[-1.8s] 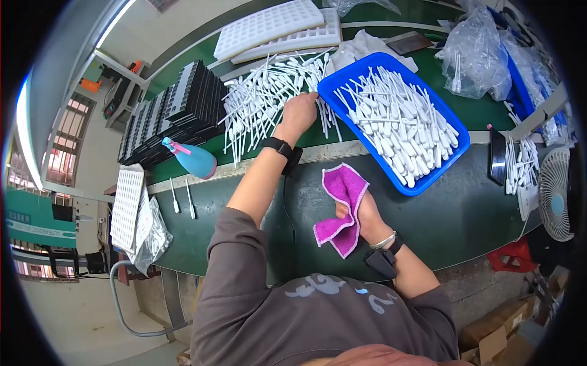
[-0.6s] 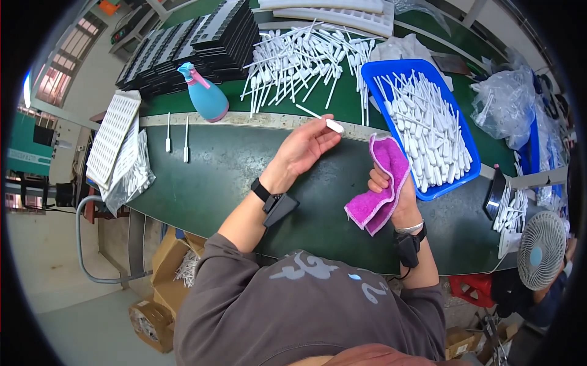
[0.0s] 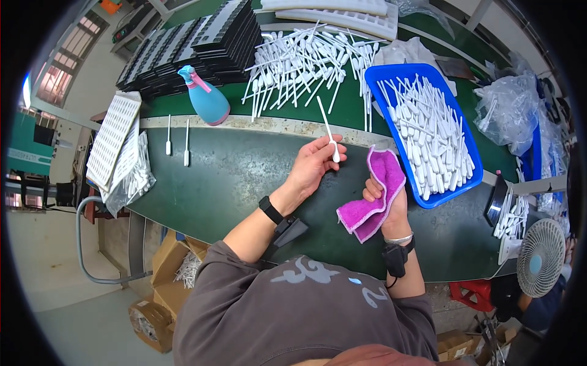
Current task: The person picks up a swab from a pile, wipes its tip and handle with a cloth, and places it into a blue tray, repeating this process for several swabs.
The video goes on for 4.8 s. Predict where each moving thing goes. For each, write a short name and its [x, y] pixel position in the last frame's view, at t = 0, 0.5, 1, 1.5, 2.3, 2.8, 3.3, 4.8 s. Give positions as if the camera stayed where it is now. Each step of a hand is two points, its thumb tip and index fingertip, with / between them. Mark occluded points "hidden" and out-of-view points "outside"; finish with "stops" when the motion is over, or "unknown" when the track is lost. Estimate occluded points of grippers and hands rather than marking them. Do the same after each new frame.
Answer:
purple cleaning cloth: [376, 194] [372, 184] [401, 194] [359, 193] [374, 197] [369, 195] [367, 194] [371, 188]
white plastic swab: [328, 131] [355, 137] [383, 209] [367, 152] [382, 132] hidden hidden hidden
left hand: [333, 145]/[341, 139] [351, 158]/[357, 154] [378, 210]/[380, 220] [355, 150]/[357, 160] [372, 96]/[377, 105] [360, 71]/[356, 73] [348, 94]/[361, 92] [329, 129]/[336, 130]
right hand: [391, 169]/[382, 175] [397, 165]/[380, 155] [423, 164]/[418, 175] [359, 189]/[363, 169] [396, 169]/[390, 176] [382, 172]/[377, 181] [379, 170]/[374, 176] [393, 165]/[376, 157]

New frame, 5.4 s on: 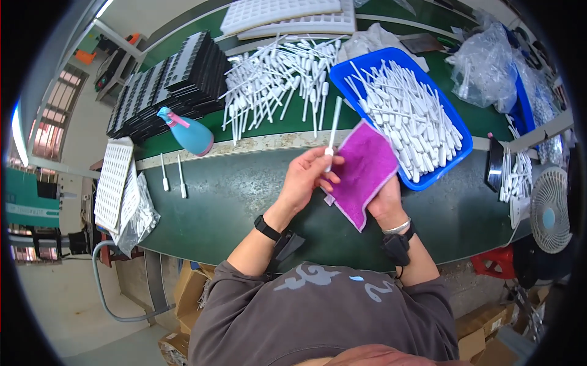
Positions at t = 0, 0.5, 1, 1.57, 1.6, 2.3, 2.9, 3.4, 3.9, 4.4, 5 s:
purple cleaning cloth: [363, 174] [378, 184] [340, 198] [350, 176] [353, 177] [356, 189] [354, 188] [362, 179] [369, 169] [351, 170] [363, 174]
white plastic swab: [333, 135] [365, 204] [338, 157] [353, 124] [353, 116] [365, 80] [356, 70] [355, 76] [345, 128] [371, 137] [364, 159]
left hand: [329, 156]/[335, 155] [360, 194]/[368, 205] [335, 140]/[336, 151] [334, 90]/[342, 100] [338, 84]/[345, 95] [352, 66]/[339, 68] [366, 80]/[350, 86] [359, 88]/[355, 95] [340, 161]/[341, 150] [354, 182]/[347, 169] [354, 177]/[363, 180]
right hand: [382, 154]/[362, 145] [398, 150]/[395, 164] [342, 189]/[337, 172] [369, 157]/[357, 151] [372, 157]/[360, 151] [361, 166]/[350, 175] [361, 160]/[350, 166] [372, 156]/[357, 155] [389, 153]/[368, 141] [360, 160]/[353, 152] [374, 158]/[350, 153]

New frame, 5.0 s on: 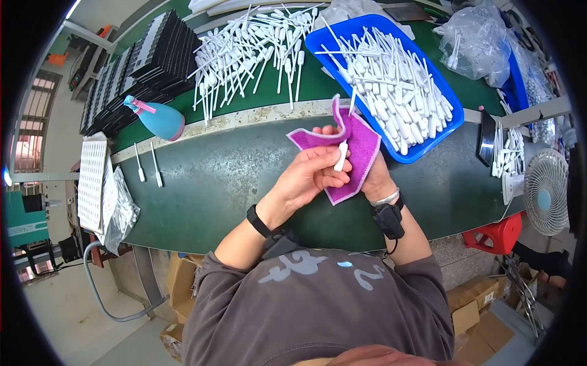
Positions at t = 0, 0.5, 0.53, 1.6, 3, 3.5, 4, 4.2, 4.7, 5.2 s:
purple cleaning cloth: [347, 148] [337, 145] [337, 144] [324, 186] [322, 180] [328, 168] [360, 159] [363, 155] [342, 150] [339, 148]
white plastic swab: [347, 133] [335, 126] [334, 125] [345, 43] hidden hidden hidden hidden hidden hidden
white plastic swab: hidden hidden hidden hidden [318, 79] [286, 151] [286, 151] [279, 118] [274, 103] [279, 104]
left hand: [337, 152]/[346, 155] [326, 154]/[319, 148] [325, 153]/[318, 147] [348, 54]/[346, 44] [295, 65]/[298, 62] [268, 101]/[274, 99] [306, 151]/[305, 142] [296, 135]/[294, 131] [277, 122]/[283, 110] unknown
right hand: [358, 130]/[331, 126] [362, 127]/[342, 118] [362, 127]/[342, 119] [321, 154]/[307, 160] [324, 152]/[307, 156] [340, 138]/[320, 138] [366, 128]/[346, 129] [373, 124]/[354, 119] [361, 120]/[338, 116] [366, 119]/[341, 114]

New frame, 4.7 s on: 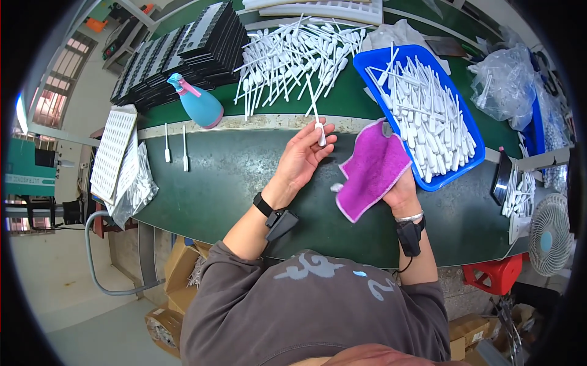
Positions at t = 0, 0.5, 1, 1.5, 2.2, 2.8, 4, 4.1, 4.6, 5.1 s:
purple cleaning cloth: [372, 168] [369, 166] [372, 166] [388, 169] [366, 172] [344, 181] [363, 183] [364, 183] [371, 180] [369, 169]
white plastic swab: [316, 112] [321, 114] [325, 117] [374, 193] [377, 132] [329, 141] hidden hidden hidden hidden
white plastic swab: hidden hidden hidden hidden hidden hidden hidden hidden [318, 76] [331, 113]
right hand: [394, 143]/[374, 135] [398, 143]/[376, 134] [402, 142]/[378, 132] [396, 149]/[386, 157] [378, 154]/[360, 156] [350, 171]/[346, 164] [369, 162]/[353, 153] [369, 161]/[355, 152] [378, 153]/[364, 145] [394, 145]/[373, 136]

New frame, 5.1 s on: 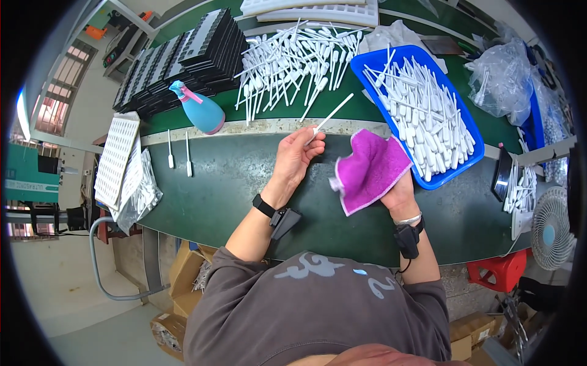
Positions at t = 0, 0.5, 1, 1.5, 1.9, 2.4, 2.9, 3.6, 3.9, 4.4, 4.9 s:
purple cleaning cloth: [370, 170] [369, 166] [397, 173] [373, 173] [333, 189] [363, 187] [363, 181] [366, 180] [359, 180] stops
white plastic swab: [330, 116] [339, 122] [373, 198] [386, 135] [317, 156] [323, 139] [375, 95] hidden hidden hidden hidden
small bunch of white swabs: hidden hidden hidden hidden hidden hidden hidden hidden hidden [314, 74] [286, 124]
left hand: [309, 131]/[317, 128] [322, 137]/[333, 139] [368, 187]/[364, 193] [337, 162]/[338, 163] [304, 130]/[314, 136] [298, 117]/[308, 120] [361, 61]/[368, 72] [338, 72]/[323, 75] [316, 75]/[305, 69] [313, 87]/[304, 85] [272, 128]/[270, 125]
right hand: [393, 146]/[372, 137] [393, 148]/[373, 141] [413, 155]/[402, 163] [375, 156]/[364, 163] [329, 174]/[321, 182] [363, 172]/[352, 183] [366, 167]/[354, 177] [370, 158]/[357, 164] [359, 156]/[343, 169] [357, 149]/[346, 164] [357, 148]/[345, 162]

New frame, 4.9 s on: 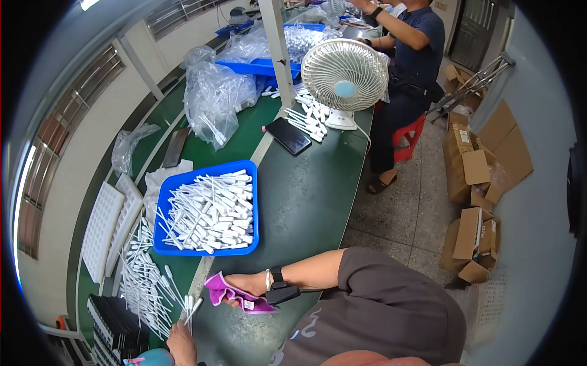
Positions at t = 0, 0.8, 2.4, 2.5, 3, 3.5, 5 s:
purple cleaning cloth: [234, 294] [243, 332] [226, 300] [226, 302] [221, 310] [225, 279] [224, 286]
white plastic swab: [193, 313] [202, 321] [206, 314] [198, 300] [198, 288] [238, 314] [247, 319]
left hand: [185, 327]/[183, 327] [184, 321]/[185, 318] [205, 324]/[205, 314] [209, 321]/[209, 312] [218, 316]/[223, 313] [240, 322]/[249, 322] [238, 315]/[245, 317]
right hand: [212, 287]/[219, 300] [222, 332]/[232, 337] [209, 290]/[210, 307] [209, 290]/[210, 308] [209, 300]/[210, 316] [208, 256]/[212, 278] [209, 267]/[211, 286]

